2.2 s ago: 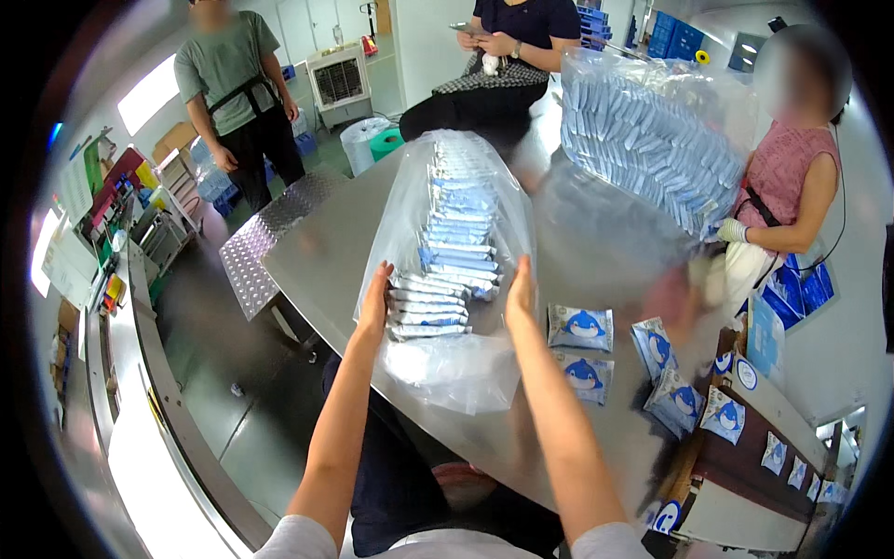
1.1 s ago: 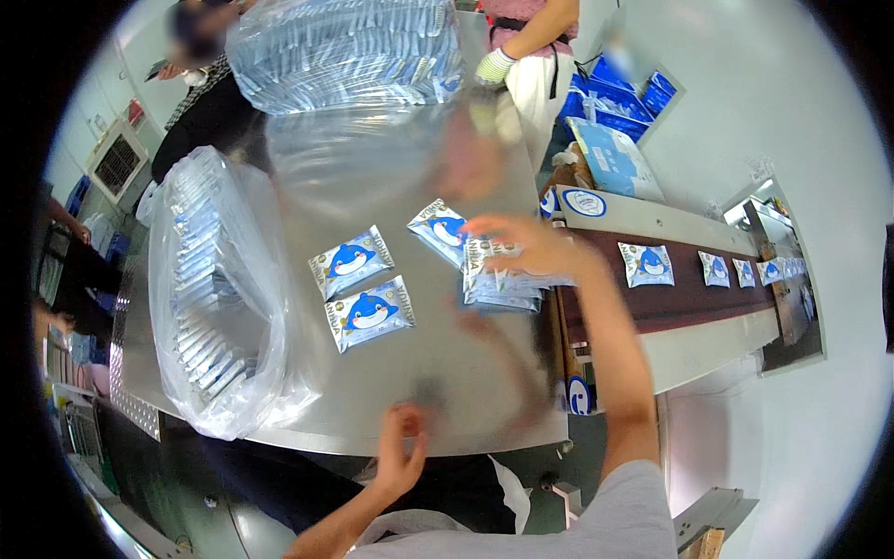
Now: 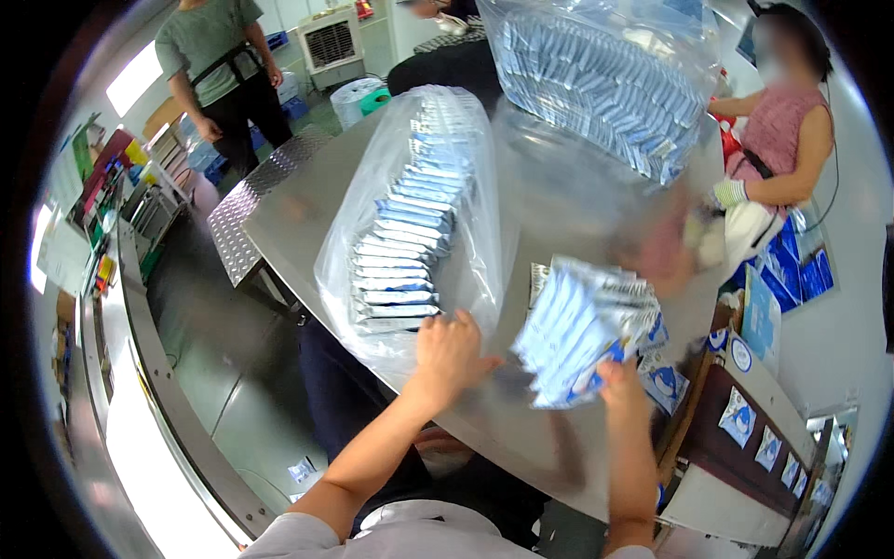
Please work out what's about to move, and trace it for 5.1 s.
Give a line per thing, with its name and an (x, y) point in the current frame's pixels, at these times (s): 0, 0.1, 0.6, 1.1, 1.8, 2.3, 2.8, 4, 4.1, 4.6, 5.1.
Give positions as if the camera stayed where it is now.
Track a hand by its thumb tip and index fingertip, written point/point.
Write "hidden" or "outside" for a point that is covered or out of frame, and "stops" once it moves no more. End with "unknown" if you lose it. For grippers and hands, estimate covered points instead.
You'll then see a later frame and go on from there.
large clear plastic bag of packets: (412, 235) (408, 231) (418, 234) (444, 240) (474, 255) (475, 258) (475, 258) (424, 245) (426, 244) (443, 247) (449, 250)
stack of blue whale packets: (584, 333) (530, 277) (465, 314) (447, 323) (482, 342) (482, 342) (482, 342) hidden hidden hidden hidden
stack of blue whale packets: hidden hidden (661, 374) (661, 374) (661, 374) (661, 374) (623, 395) (461, 275) (462, 277) (479, 276) (493, 285)
blue whale packet: hidden hidden hidden (762, 421) (731, 400) (660, 366) hidden hidden hidden hidden hidden
blue whale packet: hidden hidden hidden (785, 442) (785, 442) (742, 404) hidden hidden hidden hidden hidden
blue whale packet: hidden hidden hidden hidden hidden hidden hidden (761, 433) (761, 433) (761, 433) (748, 401)
left hand: (484, 358)/(458, 327) (486, 350)/(478, 325) (462, 366)/(465, 356) (448, 398)/(455, 318) (457, 324)/(463, 300) (520, 409)/(527, 408) (616, 394)/(620, 391) (504, 346)/(491, 317) (498, 344)/(490, 318) (467, 307)/(467, 273) (517, 435)/(543, 414)
right hand: (587, 368)/(585, 319) (557, 305)/(538, 267) (486, 328)/(468, 285) (424, 354)/(436, 305) (745, 414)/(746, 398) (722, 417)/(730, 388) (613, 419)/(641, 379) (483, 283)/(471, 247) (481, 291)/(472, 250) (530, 408)/(536, 406) (722, 419)/(726, 408)

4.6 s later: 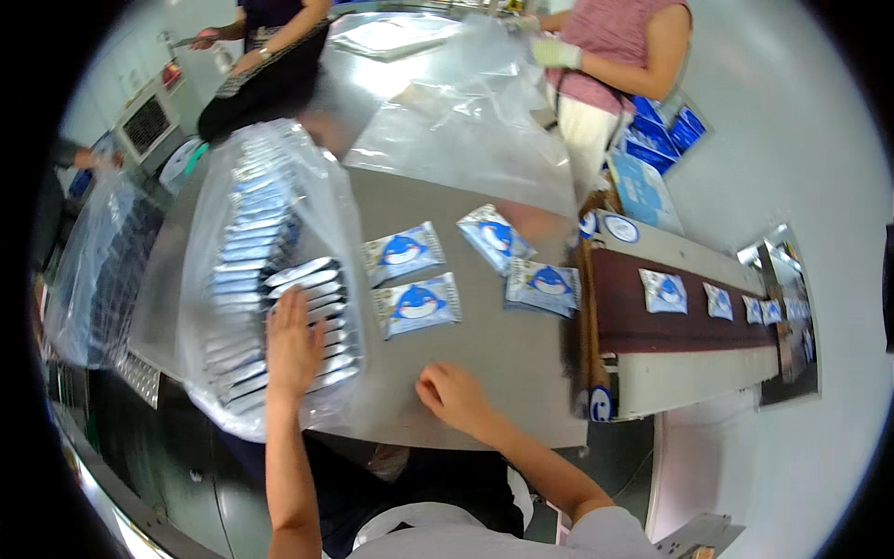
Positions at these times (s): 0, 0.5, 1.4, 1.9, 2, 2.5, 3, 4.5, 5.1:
stack of blue whale packets: (543, 286) (543, 286) (524, 322) (459, 345) (452, 360) (429, 362) (435, 355) hidden hidden
blue whale packet: (664, 291) (639, 281) hidden hidden hidden hidden hidden hidden hidden
left hand: (315, 324)/(300, 293) (433, 414)/(443, 384) (424, 360)/(424, 335) (415, 329)/(436, 315) (405, 363)/(416, 322) (410, 389)/(394, 347) (411, 376)/(420, 377) (289, 225)/(308, 187) (486, 408)/(493, 398)
right hand: (425, 385)/(430, 381) (636, 303)/(635, 291) (533, 349)/(542, 297) (452, 377)/(485, 320) (452, 398)/(490, 325) (443, 393)/(459, 342) (441, 397)/(464, 340) (287, 275)/(293, 222) (633, 231)/(620, 210)

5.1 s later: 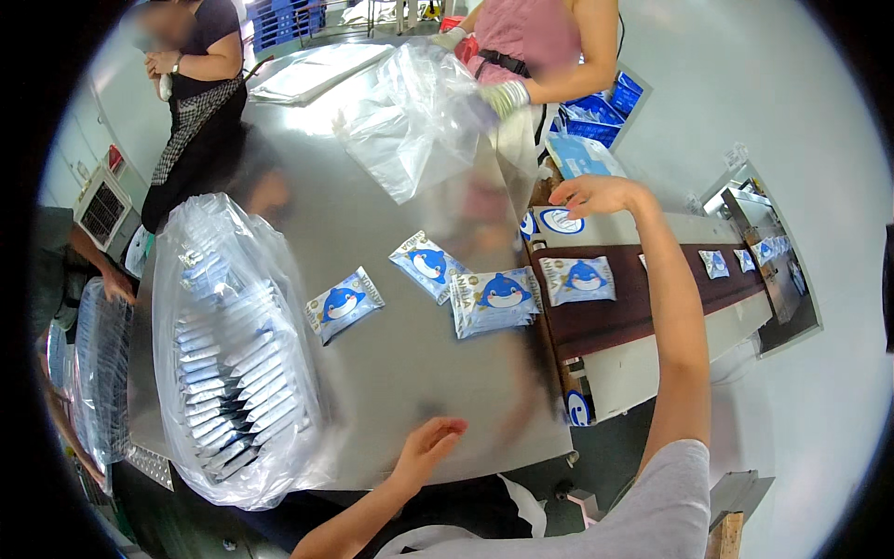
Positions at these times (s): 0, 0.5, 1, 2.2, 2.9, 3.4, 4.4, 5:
large clear plastic bag of packets: (235, 352) (235, 352) (235, 352) (244, 344) (257, 338) (235, 340) stops
stack of blue whale packets: (494, 300) (488, 325) (437, 403) (262, 318) (237, 279) (234, 255) hidden hidden
stack of blue whale packets: hidden hidden hidden (489, 304) (489, 304) (489, 304) (471, 334) (413, 388)
left hand: (456, 439)/(462, 426) (473, 373)/(477, 362) (457, 445)/(426, 398) (247, 227)/(261, 225) (254, 178)/(260, 179) (292, 373)/(309, 349) (464, 342)/(470, 340) (438, 430)/(399, 370)
right hand: (570, 220)/(552, 201) (493, 341)/(496, 316) (443, 447)/(444, 379) (311, 390)/(286, 339) (254, 312)/(251, 258) (286, 402)/(274, 374) (474, 352)/(478, 308) (420, 442)/(422, 376)

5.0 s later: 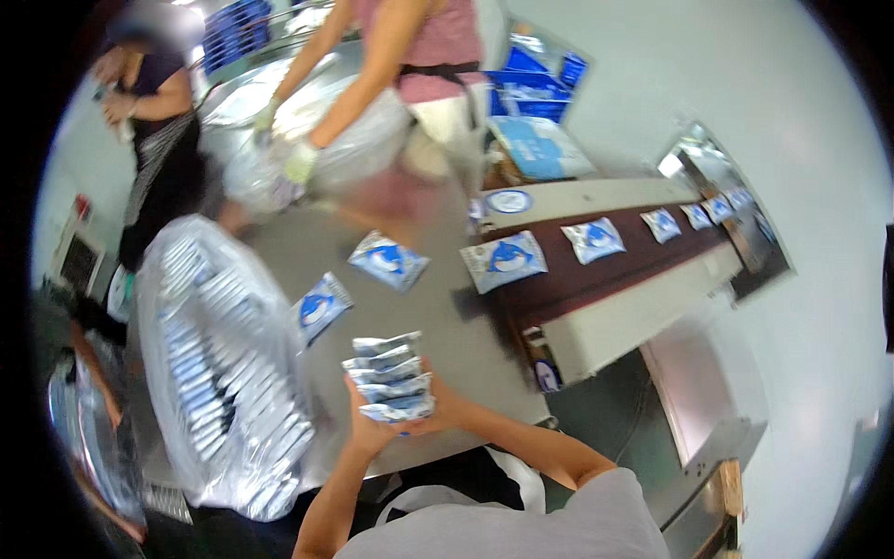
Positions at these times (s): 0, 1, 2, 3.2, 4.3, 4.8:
large clear plastic bag of packets: (223, 366) (261, 349) (231, 381) (226, 336) stops
stack of blue whale packets: (390, 379) (190, 274) (223, 265) (223, 265) (223, 265) hidden
stack of blue whale packets: hidden (349, 300) hidden (440, 310) (359, 377) (255, 295)
left hand: (417, 414)/(377, 365) (197, 196)/(199, 196) (261, 541)/(259, 523) (427, 332)/(431, 328) (295, 425)/(263, 373) (205, 212)/(211, 168)
right hand: (404, 428)/(398, 367) (198, 312)/(201, 285) (208, 310)/(201, 274) (456, 321)/(438, 284) (381, 408)/(374, 349) (260, 334)/(246, 298)

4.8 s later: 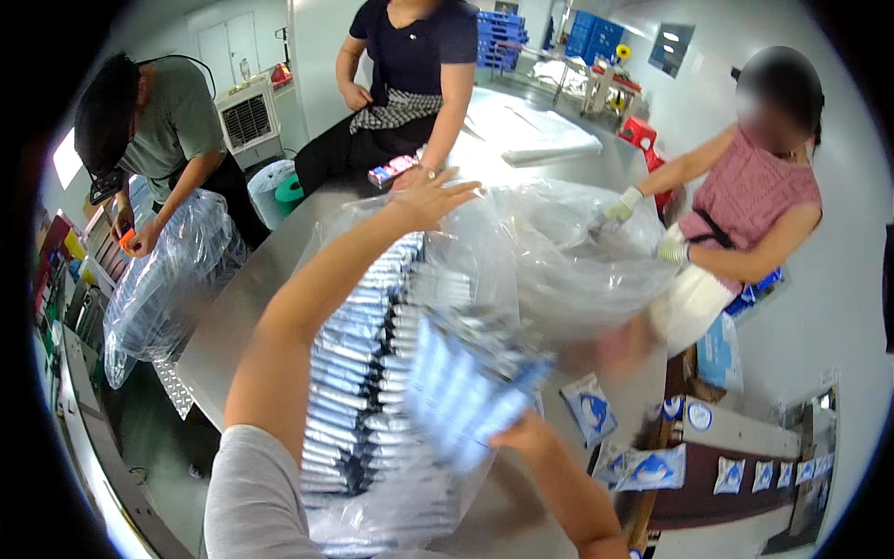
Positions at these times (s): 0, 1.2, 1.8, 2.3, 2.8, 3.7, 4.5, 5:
large clear plastic bag of packets: (395, 356) (367, 403) (391, 384) (391, 384) (391, 384) (391, 384) (353, 431) (377, 397)
stack of blue whale packets: (472, 384) (437, 261) (437, 261) (437, 261) hidden hidden hidden hidden
stack of blue whale packets: (622, 467) (622, 467) (622, 467) (622, 467) (578, 497) (519, 531) (333, 439) (323, 507)
left hand: (434, 228)/(470, 191) (231, 488)/(240, 462) (270, 509)/(274, 493) (503, 552)/(506, 545) (565, 500)/(563, 482) (448, 542)/(423, 487) (285, 527)/(287, 523) (287, 542)/(249, 528)
right hand: (472, 442)/(466, 387) (491, 322)/(508, 292) (488, 539)/(484, 520) (689, 449)/(681, 421) (562, 524)/(598, 477) outside/(543, 513) (359, 465)/(351, 403) (342, 524)/(309, 486)

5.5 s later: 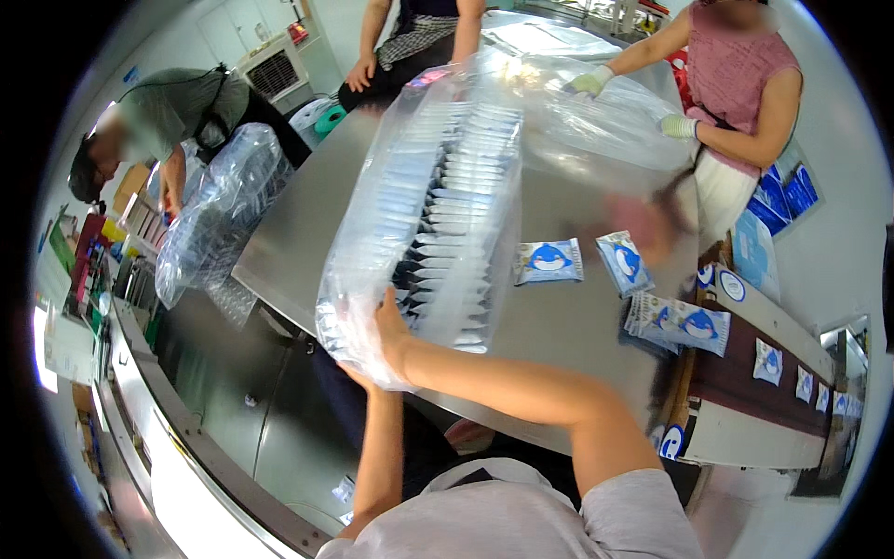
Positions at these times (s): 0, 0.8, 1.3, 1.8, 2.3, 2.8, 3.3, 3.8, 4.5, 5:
large clear plastic bag of packets: (426, 231) (458, 227) (458, 227) (416, 218) (410, 223) (412, 214) stops
stack of blue whale packets: (657, 321) (657, 321) (626, 352) (605, 262) (362, 287) (325, 274) (355, 282) (355, 282) hidden hidden
stack of blue whale packets: hidden hidden hidden (671, 327) (671, 327) (671, 327) (671, 327) (671, 327) (635, 362) (581, 365)
blue whale packet: (548, 260) (548, 260) (548, 260) (548, 260) (548, 260) (548, 260) (548, 260) (548, 260) (559, 276) hidden
blue whale packet: hidden hidden hidden hidden (831, 384) (831, 384) (831, 384) (762, 348) hidden hidden
left hand: (338, 338)/(345, 318) (320, 346)/(325, 311) (325, 243)/(310, 207) (319, 221)/(314, 230) (268, 185)/(273, 194) (240, 212)/(236, 191) (510, 412)/(525, 402) (531, 411)/(546, 395) (561, 287)/(549, 260) (468, 285)/(465, 226)
right hand: (344, 348)/(333, 312) (671, 289)/(655, 244) (615, 379)/(634, 323) (587, 308)/(579, 251) (366, 290)/(352, 233) (325, 299)/(321, 245) (587, 374)/(589, 371) (720, 347)/(724, 326) (627, 383)/(648, 344) (567, 389)/(601, 327)

